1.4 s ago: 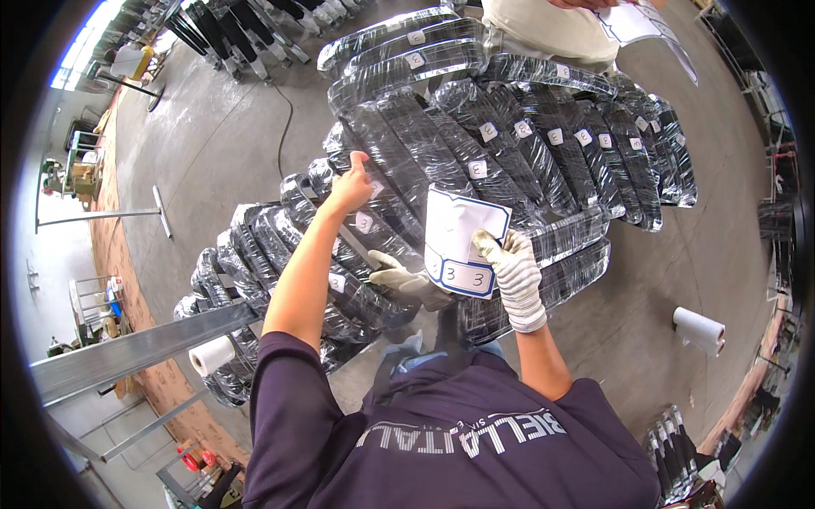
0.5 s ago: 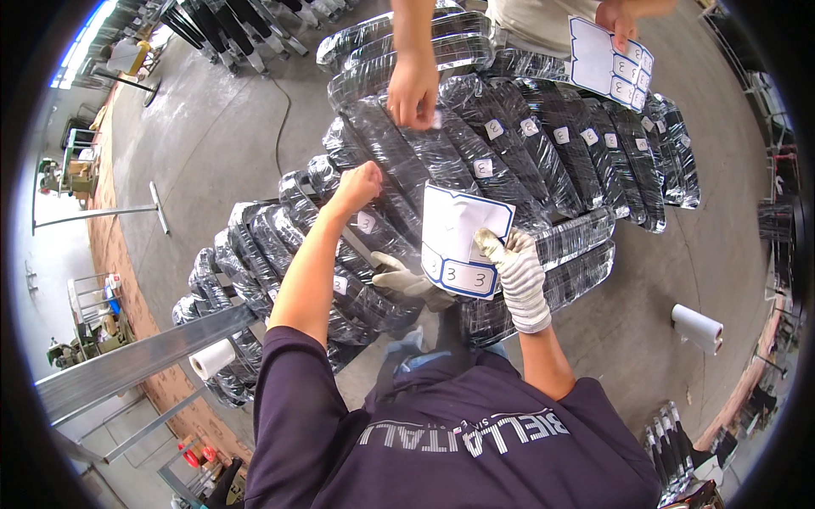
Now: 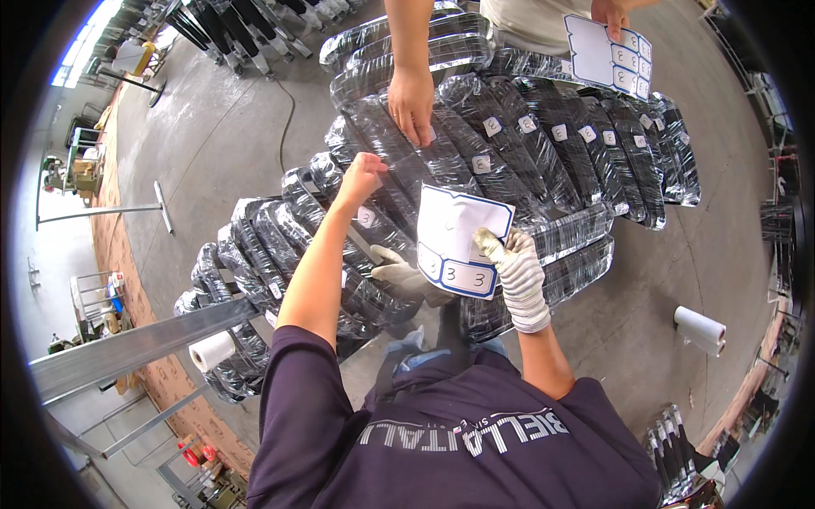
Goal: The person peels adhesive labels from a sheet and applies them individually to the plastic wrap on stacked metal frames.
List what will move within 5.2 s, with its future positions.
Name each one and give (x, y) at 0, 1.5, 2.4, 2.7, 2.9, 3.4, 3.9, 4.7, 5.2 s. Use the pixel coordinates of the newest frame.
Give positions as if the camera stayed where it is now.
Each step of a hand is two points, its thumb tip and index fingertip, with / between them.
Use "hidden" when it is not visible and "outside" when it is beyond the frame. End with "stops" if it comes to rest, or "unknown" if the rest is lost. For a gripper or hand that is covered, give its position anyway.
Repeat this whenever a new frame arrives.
blue-bordered label sheet, mostly peeled: (463, 242) (472, 213) (446, 224) (486, 217) (490, 227) (509, 237) (511, 256) (512, 277) (392, 295)
loose striped work glove: (407, 279) (407, 279) (407, 279) (407, 279) (407, 279) (407, 279) (407, 279) (429, 286) (313, 322)
left hand: (374, 176)/(378, 158) (466, 261)/(460, 228) (456, 266)/(457, 266) (398, 174)/(398, 169) (399, 168)/(399, 160) (410, 174)/(410, 154) (433, 198)/(403, 175) (421, 275)/(420, 255) (314, 304)/(302, 295)
right hand: (477, 231)/(475, 235) (495, 232)/(476, 227) (489, 224)/(488, 229) (523, 212)/(516, 215) (521, 224)/(516, 226) (537, 230)/(534, 229) (539, 249)/(534, 246) (548, 276)/(541, 270) (450, 307)/(446, 297)

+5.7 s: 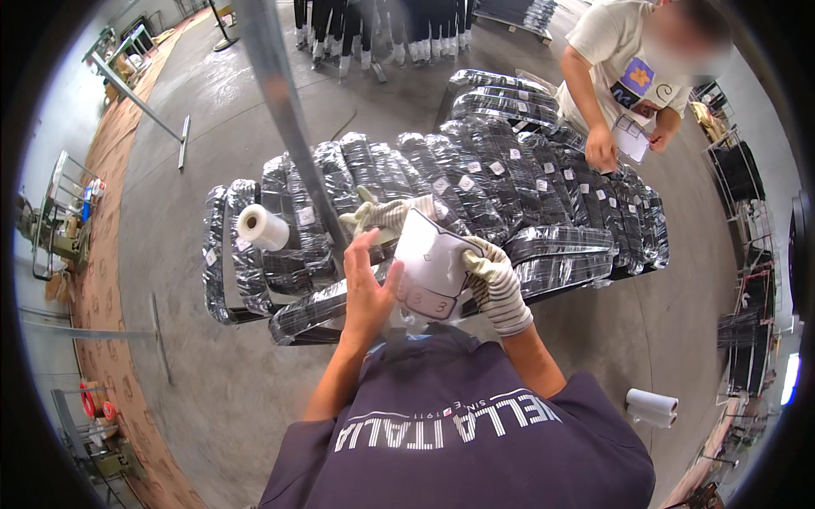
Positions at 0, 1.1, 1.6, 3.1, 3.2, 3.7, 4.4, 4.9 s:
blue-bordered label sheet, mostly peeled: (432, 265) (315, 279) (377, 270) (387, 268) (379, 269) (375, 267) (377, 262) (358, 339)
left hand: (397, 262)/(375, 235) (311, 315)/(294, 286) (361, 323)/(347, 303) (357, 307)/(359, 307) (361, 313)/(358, 305) (364, 315)/(343, 293) (360, 292)/(363, 273) (344, 309)/(339, 300)
right hand: (465, 252)/(456, 241) (374, 313)/(370, 299) (373, 315)/(370, 303) (388, 309)/(382, 297) (392, 305)/(383, 296) (386, 311)/(384, 301) (376, 324)/(357, 314) (371, 314)/(369, 307)

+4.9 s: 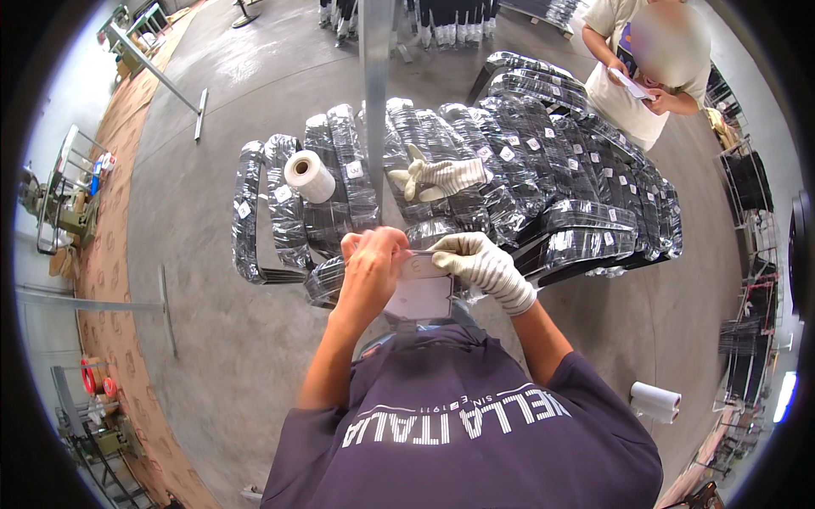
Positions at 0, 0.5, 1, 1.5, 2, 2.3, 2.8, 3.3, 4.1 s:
blue-bordered label sheet, mostly peeled: (419, 285) (403, 274) (414, 292) (412, 288) (417, 274) (430, 263) (479, 259) (487, 255) (475, 263)
small white numbered sticker: hidden hidden hidden hidden (384, 300) (360, 272) (367, 263) hidden hidden
left hand: (406, 253)/(402, 243) (407, 259)/(398, 252) (413, 263)/(407, 259) (409, 268)/(405, 267) (393, 294)/(389, 290) (360, 274)/(358, 263) (369, 266)/(360, 255) (389, 281)/(382, 254) (373, 267)/(360, 241)
right hand: (435, 258)/(430, 253) (421, 256)/(417, 254) (419, 257)/(415, 259) (418, 256)/(413, 256) (443, 238)/(438, 237) (464, 230)/(461, 227) (508, 223)/(502, 220) (516, 222)/(509, 219) (505, 229)/(497, 227)

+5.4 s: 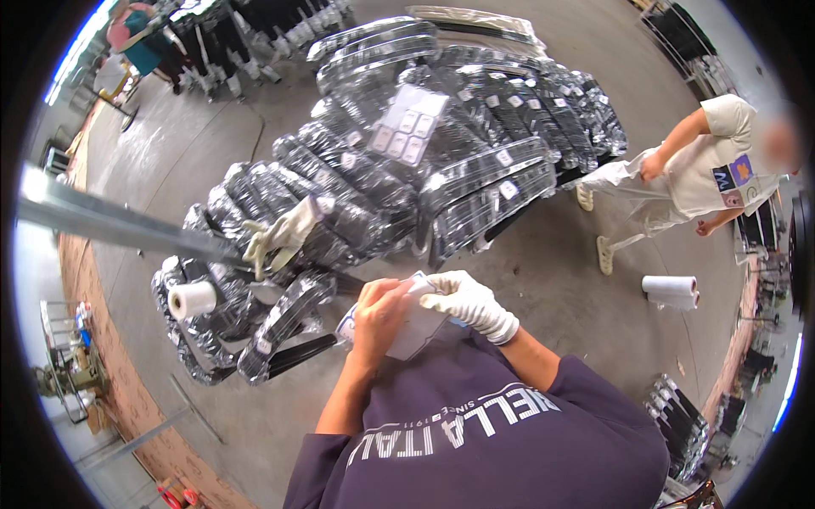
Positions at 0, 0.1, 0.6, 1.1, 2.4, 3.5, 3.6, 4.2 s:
blue-bordered label sheet, mostly peeled: (407, 318) (419, 306) (474, 255) (481, 241) (496, 223) (459, 211) (449, 228) (429, 249)
blue-bordered label sheet with six numbered labels: (409, 123) (409, 123) (409, 123) (409, 123) (404, 124) (456, 198) (443, 216) (420, 250)
left hand: (407, 297)/(408, 283) (416, 284)/(417, 272) (472, 239)/(476, 219) (480, 222)/(489, 209) (398, 164)/(391, 150) (400, 250)/(412, 237) (390, 261)/(402, 249) (207, 301)/(182, 304)
right hand: (423, 304)/(411, 291) (433, 293)/(420, 280) (487, 246)/(474, 230) (499, 231)/(487, 218) (533, 216)/(532, 205) (504, 171)/(488, 160) (482, 177)/(469, 169) (458, 226)/(450, 225)

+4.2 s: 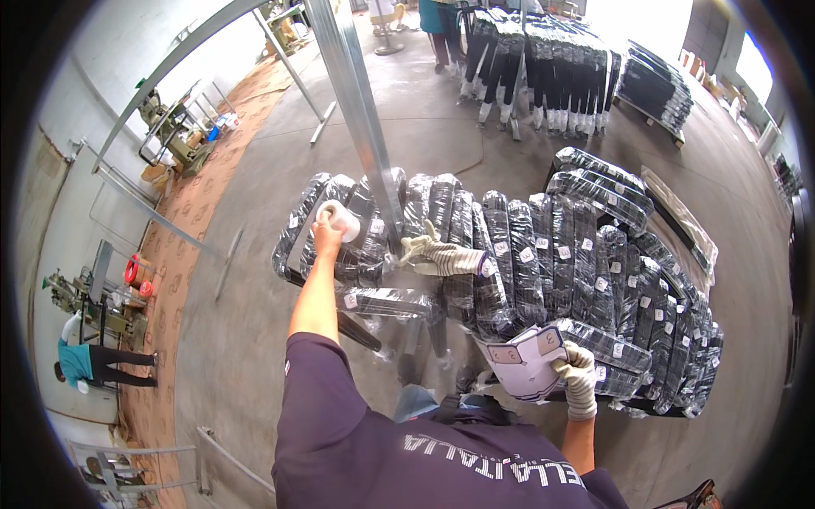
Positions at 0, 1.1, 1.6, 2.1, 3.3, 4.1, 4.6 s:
blue-bordered label sheet, mostly peeled: (523, 363) (293, 371) (207, 373) (141, 347) (117, 266) (111, 236) (102, 236)
blue-bordered label sheet with six numbered labels: (520, 358) (273, 373) (185, 367) (124, 338) (109, 263) (106, 235) (98, 233)
left hand: (345, 231)/(327, 212) (287, 377)/(278, 344) (214, 383)/(216, 381) (143, 353)/(142, 354) (117, 275)/(118, 276) (110, 252)/(111, 252) (100, 242)/(101, 246)
right hand: (554, 367)/(551, 361) (304, 376)/(304, 365) (196, 360)/(197, 355) (143, 340)/(148, 340) (121, 266)/(120, 258) (113, 234)/(114, 232) (105, 231)/(105, 232)

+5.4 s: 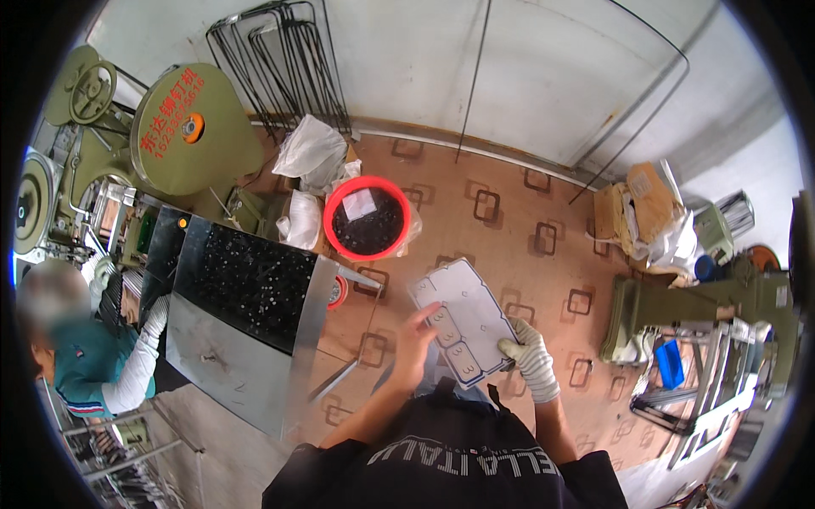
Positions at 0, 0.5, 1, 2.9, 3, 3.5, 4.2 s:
blue-bordered label sheet, mostly peeled: (463, 321) (424, 225) (368, 209) hidden hidden hidden hidden
blue-bordered label sheet with six numbered labels: (463, 321) (424, 225) (368, 209) hidden hidden hidden hidden
left hand: (438, 332)/(439, 304) (413, 238)/(415, 231) (406, 219)/(405, 216) unknown
right hand: (501, 344)/(500, 321) (443, 232)/(443, 227) (396, 215)/(397, 213) outside outside outside unknown

